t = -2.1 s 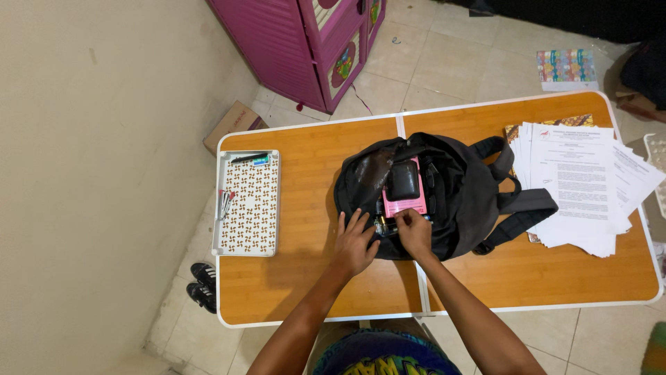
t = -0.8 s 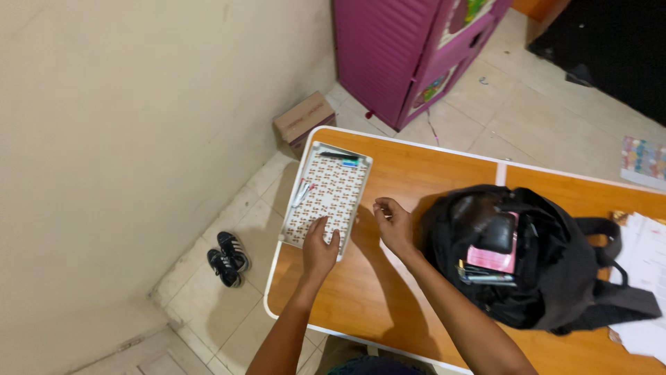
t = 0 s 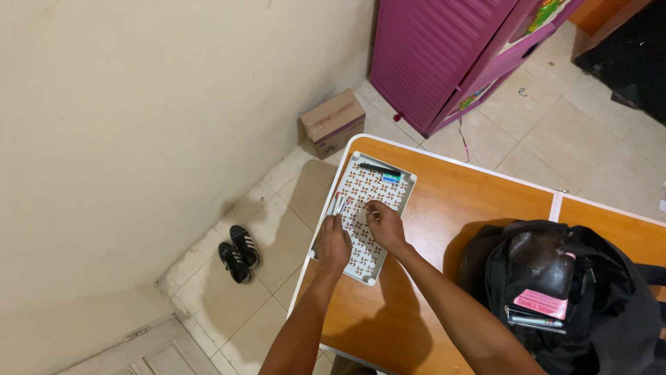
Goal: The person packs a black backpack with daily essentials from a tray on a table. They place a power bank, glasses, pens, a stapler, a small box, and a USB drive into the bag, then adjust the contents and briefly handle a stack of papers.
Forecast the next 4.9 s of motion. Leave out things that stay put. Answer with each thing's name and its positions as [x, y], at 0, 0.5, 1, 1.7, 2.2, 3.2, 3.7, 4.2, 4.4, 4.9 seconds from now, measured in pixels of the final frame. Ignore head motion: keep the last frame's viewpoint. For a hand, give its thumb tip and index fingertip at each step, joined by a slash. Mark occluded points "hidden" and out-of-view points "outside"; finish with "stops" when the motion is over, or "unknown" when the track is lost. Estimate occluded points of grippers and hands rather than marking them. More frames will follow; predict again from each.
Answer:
bunch of white and pink hair clips: [339, 205] [348, 208] [354, 215] [397, 247] [465, 283] [561, 328] [553, 321] [547, 321] [549, 321] [530, 306]
left hand: [344, 231]/[339, 215] [339, 222]/[336, 210] [346, 233]/[342, 218] [380, 259]/[379, 246] [455, 298]/[454, 282] [560, 338]/[557, 323] [556, 321]/[556, 309] [562, 318]/[561, 305] [568, 319]/[570, 299] [545, 300]/[542, 283]
right hand: [368, 213]/[368, 205] [360, 210]/[361, 199] [365, 210]/[362, 203] [418, 262]/[416, 238] [500, 317]/[503, 284] [602, 370]/[613, 335] [587, 360]/[594, 339] [585, 353]/[578, 339] [583, 349]/[573, 337] [557, 332]/[552, 324]

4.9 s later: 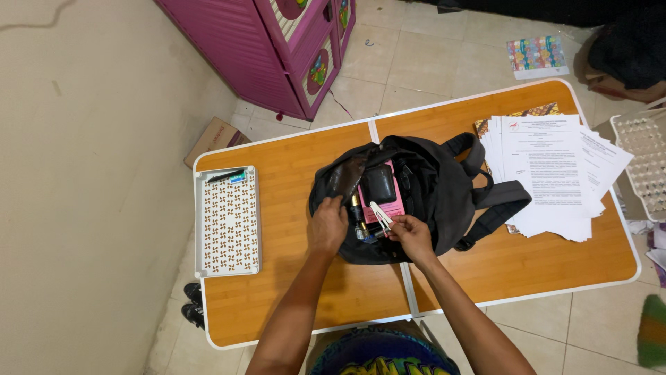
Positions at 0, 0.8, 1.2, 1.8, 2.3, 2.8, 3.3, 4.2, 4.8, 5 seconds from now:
bunch of white and pink hair clips: [382, 217] [358, 220] [354, 222] hidden hidden hidden hidden hidden hidden hidden
black comb: [225, 176] [225, 176] [225, 176] [225, 176] [225, 176] [225, 176] [225, 176] [225, 185] [245, 211] [260, 221]
left hand: [343, 207]/[340, 197] [330, 206]/[326, 202] [335, 209]/[331, 205] [326, 225]/[322, 216] [291, 242]/[280, 226] [236, 240]/[229, 230] [218, 202]/[211, 194] [214, 192]/[218, 193] [223, 227]/[229, 226] [235, 236]/[241, 232]
right hand: [393, 225]/[391, 221] [361, 231]/[362, 226] [361, 232]/[362, 232] [369, 220]/[369, 216] [330, 218]/[332, 207] [273, 211]/[273, 201] [236, 191]/[235, 179] [232, 185]/[236, 173] [262, 208]/[261, 199] [277, 218]/[276, 209]

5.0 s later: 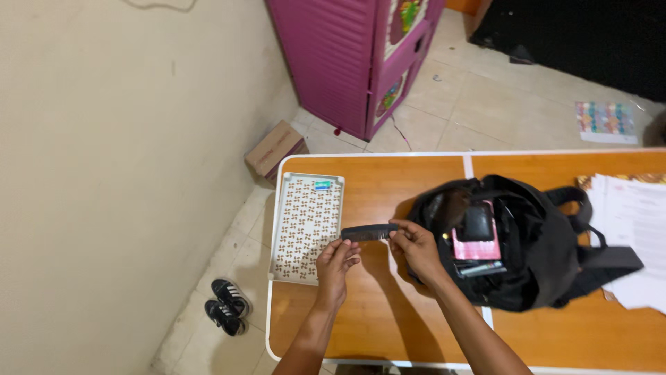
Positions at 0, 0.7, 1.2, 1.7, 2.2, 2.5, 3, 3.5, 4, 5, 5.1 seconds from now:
black comb: [369, 232] [462, 251] [488, 269] [503, 267] [504, 263] [502, 260] [481, 250] [461, 221] [461, 221] hidden hidden
left hand: [346, 243]/[350, 240] [440, 257]/[441, 255] [473, 256]/[474, 254] [498, 253]/[496, 246] [490, 254]/[486, 246] [497, 266]/[492, 246] [465, 245]/[461, 216] [455, 237]/[452, 212] [455, 246]/[456, 221] [376, 271]/[374, 258] [363, 268]/[360, 255]
right hand: [392, 233]/[389, 223] [491, 261]/[487, 249] [508, 280]/[504, 278] [516, 278]/[511, 271] [515, 274]/[512, 268] [513, 271]/[510, 266] [491, 261]/[489, 257] [463, 229]/[463, 225] [463, 232]/[465, 231] [417, 245]/[417, 239] [401, 239]/[401, 235]

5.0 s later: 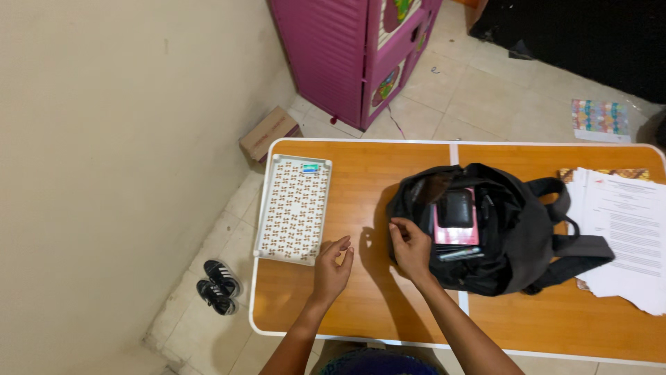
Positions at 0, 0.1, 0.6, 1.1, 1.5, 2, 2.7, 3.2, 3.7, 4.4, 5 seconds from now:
small green and blue box: [311, 168] [311, 168] [311, 168] [311, 168] [311, 169] [317, 180] [367, 221] [452, 237] [489, 247] [480, 243] [455, 248]
left hand: [351, 249]/[350, 237] [339, 246]/[336, 234] [307, 218]/[303, 205] [302, 179]/[296, 164] [302, 173]/[300, 162] [307, 184]/[302, 171] [357, 229]/[357, 219] [440, 244]/[440, 233] [476, 253]/[472, 242] [460, 256]/[455, 244] [440, 271]/[442, 269]
right hand: [392, 226]/[393, 221] [377, 220]/[378, 216] [332, 199]/[333, 191] [319, 182]/[320, 170] [316, 174]/[316, 163] [326, 179]/[324, 174] [379, 224]/[377, 214] [466, 242]/[464, 231] [499, 252]/[496, 236] [484, 246]/[482, 235] [457, 250]/[459, 246]

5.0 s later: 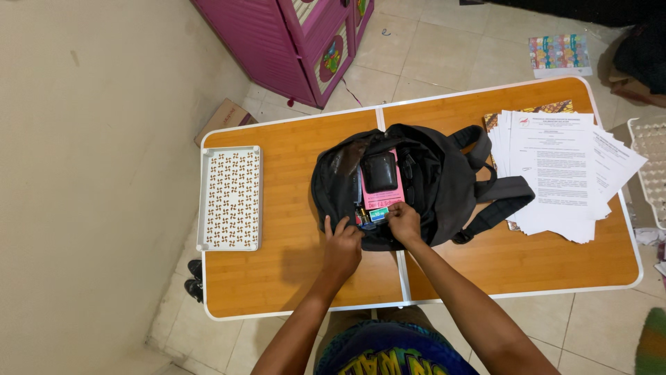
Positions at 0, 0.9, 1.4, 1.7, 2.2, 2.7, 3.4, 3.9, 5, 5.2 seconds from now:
black backpack: [394, 187] [394, 187] [394, 187] [394, 187] [394, 187] [391, 188] [388, 189] [381, 196] [376, 198] [368, 193]
left hand: [358, 238]/[362, 236] [361, 240]/[361, 227] [355, 245]/[342, 222] [364, 255]/[354, 232] [358, 243]/[332, 221] [380, 235]/[351, 227] [369, 224]/[368, 225] [345, 211]/[345, 211] [339, 219]/[334, 213] [327, 203]/[325, 195]
right hand: [387, 214]/[390, 211] [394, 213]/[396, 210] [410, 225]/[413, 217] [406, 234]/[411, 224] [424, 224]/[430, 213] [435, 184]/[449, 165] [439, 186]/[441, 186] [429, 214]/[434, 215] [405, 161]/[413, 149] [408, 163]/[417, 156]

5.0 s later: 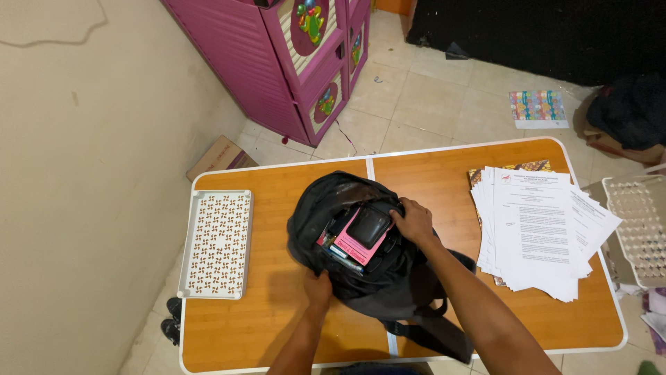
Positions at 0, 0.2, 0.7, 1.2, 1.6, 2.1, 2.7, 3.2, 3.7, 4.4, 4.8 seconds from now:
black backpack: [364, 246] [356, 240] [338, 229] [339, 233] [333, 236] stops
left hand: [325, 268]/[321, 261] [314, 251]/[312, 243] [288, 216]/[285, 203] [307, 264]/[293, 258] [294, 272]/[288, 264] [306, 278]/[281, 263] [381, 279]/[372, 262] [446, 285]/[436, 268] [475, 284]/[465, 268] [517, 275]/[504, 259] [529, 266]/[516, 252]
right hand: [392, 212]/[400, 200] [395, 214]/[405, 207] [382, 228]/[396, 229] [383, 248]/[399, 239] [378, 283]/[383, 266] [377, 274]/[392, 261] [432, 271]/[451, 252] [518, 280]/[534, 260] [553, 287]/[567, 271] [585, 287]/[599, 272] [583, 269]/[592, 254]

